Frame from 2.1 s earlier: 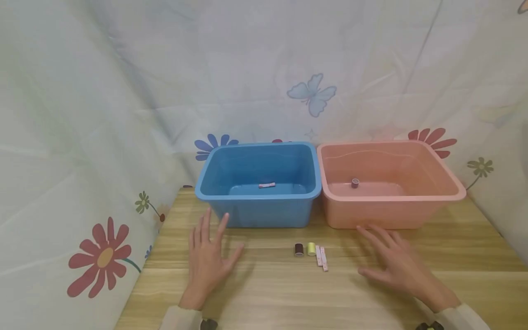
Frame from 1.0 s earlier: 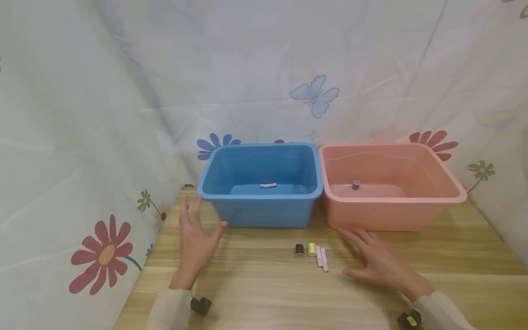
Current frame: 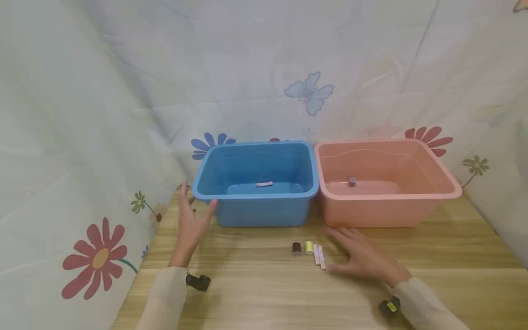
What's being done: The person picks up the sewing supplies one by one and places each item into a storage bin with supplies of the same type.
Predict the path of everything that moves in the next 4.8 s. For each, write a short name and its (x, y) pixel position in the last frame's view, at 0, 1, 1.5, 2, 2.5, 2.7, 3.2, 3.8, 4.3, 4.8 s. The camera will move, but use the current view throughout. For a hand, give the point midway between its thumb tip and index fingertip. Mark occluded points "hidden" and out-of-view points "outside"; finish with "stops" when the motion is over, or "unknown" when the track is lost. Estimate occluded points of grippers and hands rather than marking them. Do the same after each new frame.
small pink-and-white strip packet: (322, 258) (322, 258) (322, 256) (321, 256) (322, 256) (323, 256) (324, 253) (326, 250) stops
right hand: (319, 245) (314, 253) (313, 254) (313, 254) (314, 254) (314, 254) (316, 251) (319, 248) stops

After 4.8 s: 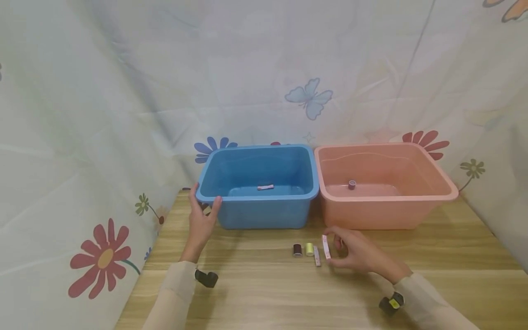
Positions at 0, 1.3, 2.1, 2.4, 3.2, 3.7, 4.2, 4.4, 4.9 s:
small pink-and-white strip packet: (326, 247) (322, 243) (320, 241) (318, 239) (315, 233) (314, 226) (314, 214) (314, 209) (313, 201)
right hand: (318, 245) (316, 242) (313, 241) (311, 239) (307, 233) (306, 227) (307, 215) (307, 211) (306, 203)

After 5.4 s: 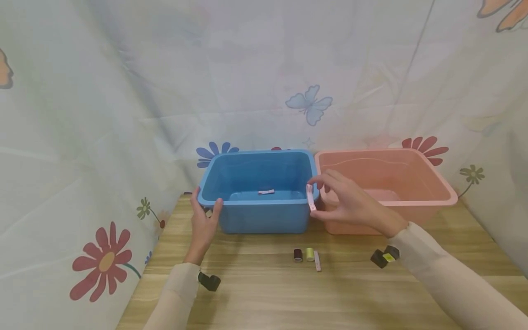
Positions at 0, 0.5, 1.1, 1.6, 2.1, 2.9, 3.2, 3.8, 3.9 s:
small pink-and-white strip packet: (310, 198) (310, 190) (309, 180) (305, 172) (303, 167) (292, 159) (288, 157) (284, 155) (284, 154)
right hand: (304, 200) (304, 192) (302, 183) (298, 175) (295, 170) (285, 162) (281, 160) (278, 157) (277, 156)

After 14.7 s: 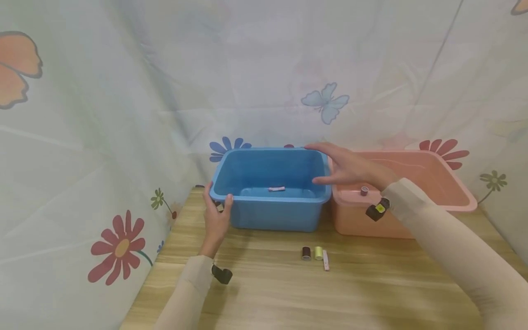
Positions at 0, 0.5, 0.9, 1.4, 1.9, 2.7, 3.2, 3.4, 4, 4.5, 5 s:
right hand: (302, 165) (309, 169) (310, 173) (316, 179) (319, 187) (326, 196) (331, 204) (332, 207) (336, 218) (338, 225) (340, 231)

